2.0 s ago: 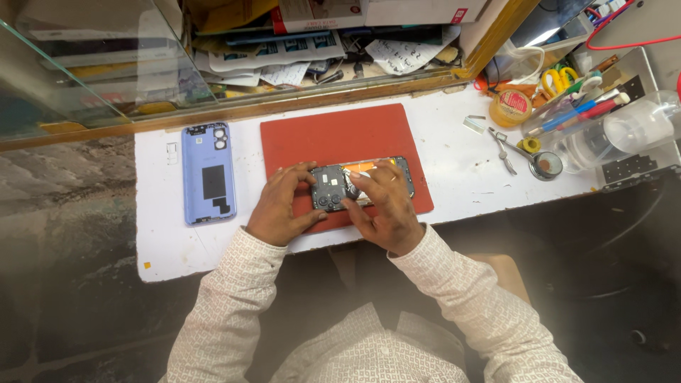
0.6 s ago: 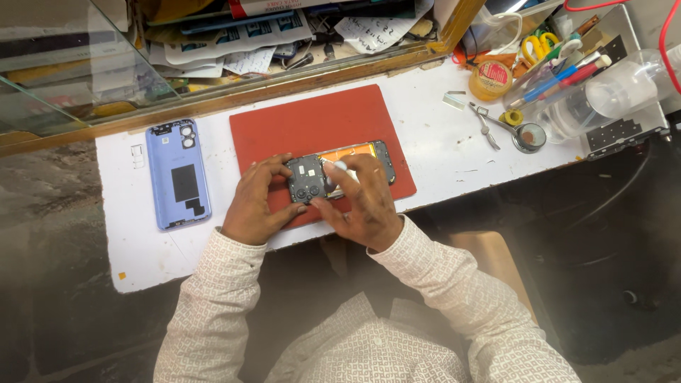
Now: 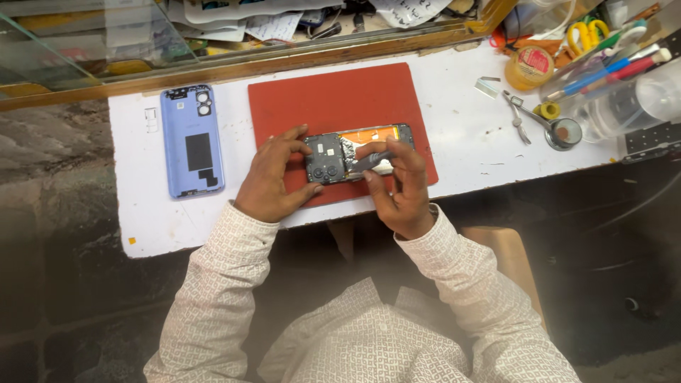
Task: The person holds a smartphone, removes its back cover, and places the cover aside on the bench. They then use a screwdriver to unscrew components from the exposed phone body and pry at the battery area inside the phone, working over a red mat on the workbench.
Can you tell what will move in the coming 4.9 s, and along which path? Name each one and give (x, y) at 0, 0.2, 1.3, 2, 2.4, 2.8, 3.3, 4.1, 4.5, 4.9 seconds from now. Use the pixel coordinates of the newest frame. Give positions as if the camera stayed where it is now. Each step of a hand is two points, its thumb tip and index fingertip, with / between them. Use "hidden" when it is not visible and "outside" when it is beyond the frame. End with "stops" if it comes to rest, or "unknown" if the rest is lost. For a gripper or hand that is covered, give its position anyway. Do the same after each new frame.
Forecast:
grey precision screwdriver: (369, 162) (375, 157) (358, 163) (354, 158) (354, 158) (348, 160) (359, 154) (464, 138) (562, 119) (578, 127)
right hand: (365, 174)/(389, 139) (366, 171)/(396, 134) (356, 174)/(367, 141) (343, 168)/(350, 150) (347, 169)/(349, 152) (340, 171)/(343, 151) (343, 173)/(347, 148) (473, 148)/(483, 141) (572, 134)/(572, 133) (558, 144)/(587, 118)

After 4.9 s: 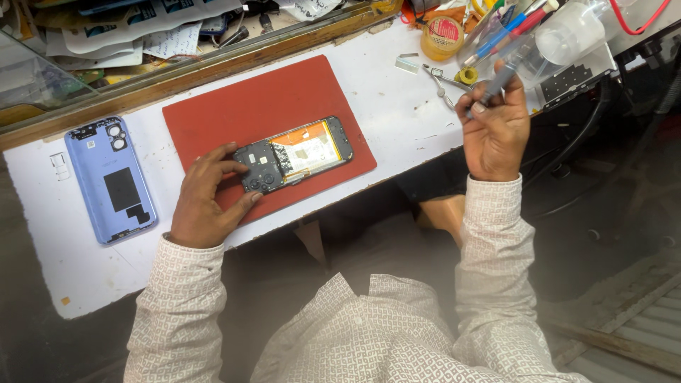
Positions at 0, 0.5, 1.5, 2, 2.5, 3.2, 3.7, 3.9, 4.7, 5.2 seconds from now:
grey precision screwdriver: (494, 87) (453, 91) (438, 89) (449, 90) (272, 163) (247, 184) (245, 189) (251, 191) (334, 140) (320, 136)
left hand: (257, 197)/(241, 170) (257, 197)/(241, 171) (258, 197)/(241, 172) (256, 195)/(241, 170) (243, 197)/(228, 183) (215, 188)/(203, 184) (210, 185)/(194, 172) (216, 188)/(206, 179) (242, 186)/(223, 165) (264, 206)/(243, 160)
right hand: (479, 107)/(499, 76) (433, 95)/(450, 88) (443, 87)/(447, 82) (439, 80)/(448, 78) (256, 172)/(256, 165) (244, 198)/(238, 175) (244, 202)/(234, 179) (254, 200)/(238, 179) (353, 142)/(355, 121) (329, 131)/(340, 101)

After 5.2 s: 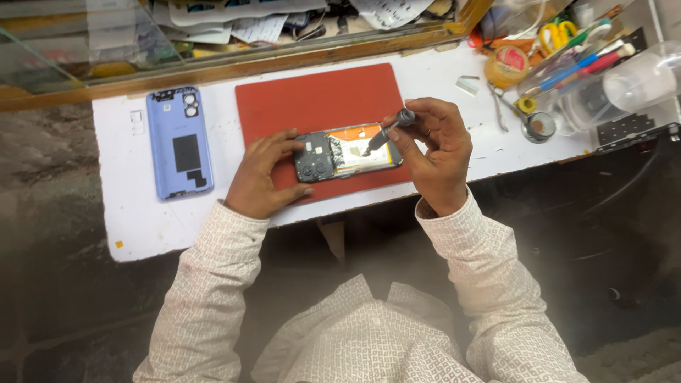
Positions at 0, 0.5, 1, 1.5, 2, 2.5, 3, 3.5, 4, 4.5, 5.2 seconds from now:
grey precision screwdriver: (383, 135) (352, 135) (356, 155) (364, 154) (364, 158) (366, 141) (358, 137) (326, 132) (329, 135) stops
right hand: (392, 133)/(410, 106) (360, 134)/(372, 109) (374, 149)/(385, 129) (380, 153)/(386, 138) (380, 153)/(387, 134) (381, 138)/(397, 116) (369, 134)/(380, 108) (325, 146)/(324, 108) (329, 149)/(330, 112) (332, 146)/(330, 112) (333, 149)/(336, 114)

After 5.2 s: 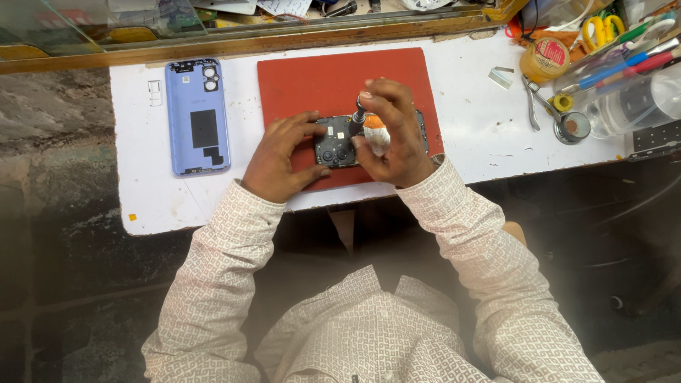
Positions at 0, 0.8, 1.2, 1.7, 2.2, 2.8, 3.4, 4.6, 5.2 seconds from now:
grey precision screwdriver: (358, 118) (357, 115) (358, 114) (358, 115) (357, 115) (359, 115) (359, 115) (379, 105) (376, 107)
left hand: (328, 177)/(322, 131) (328, 177)/(322, 131) (328, 177)/(321, 131) (328, 177)/(322, 131) (328, 176)/(321, 131) (328, 176)/(322, 132) (328, 176)/(322, 132) (328, 174)/(322, 133) (336, 188)/(336, 135)
right hand: (356, 135)/(366, 98) (352, 133)/(361, 97) (365, 126)/(362, 95) (351, 135)/(363, 95) (362, 130)/(362, 101) (366, 126)/(364, 99) (361, 129)/(366, 97) (369, 119)/(408, 72) (368, 120)/(407, 71)

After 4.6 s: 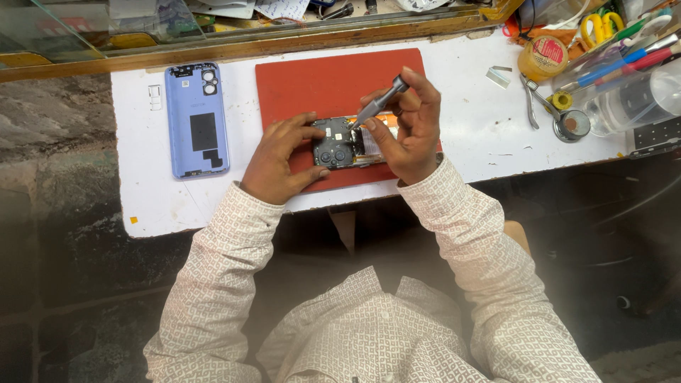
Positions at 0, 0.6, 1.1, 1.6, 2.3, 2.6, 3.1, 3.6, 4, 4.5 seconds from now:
grey precision screwdriver: (376, 105) (373, 108) (359, 119) (379, 101) (372, 105) (363, 102) (351, 94) (346, 96) (355, 93) (350, 96)
left hand: (327, 175)/(321, 134) (335, 189)/(334, 136) (336, 193)/(334, 138) (333, 185)/(328, 132) (332, 183)/(319, 121) stops
right hand: (367, 120)/(404, 73) (365, 121)/(403, 72) (355, 132)/(380, 84) (372, 111)/(409, 65) (368, 114)/(392, 69) (356, 111)/(366, 62) (334, 102)/(350, 79) (347, 110)/(327, 79) (343, 113)/(354, 64) (352, 115)/(357, 68)

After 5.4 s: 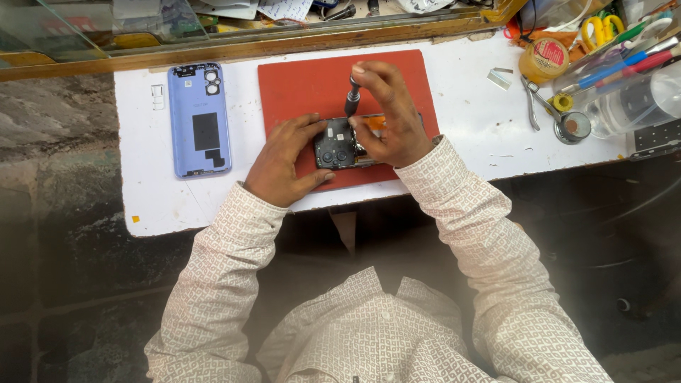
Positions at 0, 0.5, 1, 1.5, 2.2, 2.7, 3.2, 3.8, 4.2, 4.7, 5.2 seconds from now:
grey precision screwdriver: (352, 98) (353, 97) (352, 94) (353, 95) (355, 94) (357, 99) (368, 92) (370, 98) (364, 95) (366, 100) (372, 120)
right hand: (355, 117)/(357, 71) (360, 111)/(359, 68) (355, 109)/(356, 65) (359, 113)/(359, 69) (355, 112)/(362, 64) (355, 113)/(362, 73) (363, 107)/(384, 59) (376, 93)/(380, 74) (380, 94)/(374, 94) (368, 107)/(366, 92) (375, 125)/(369, 115)

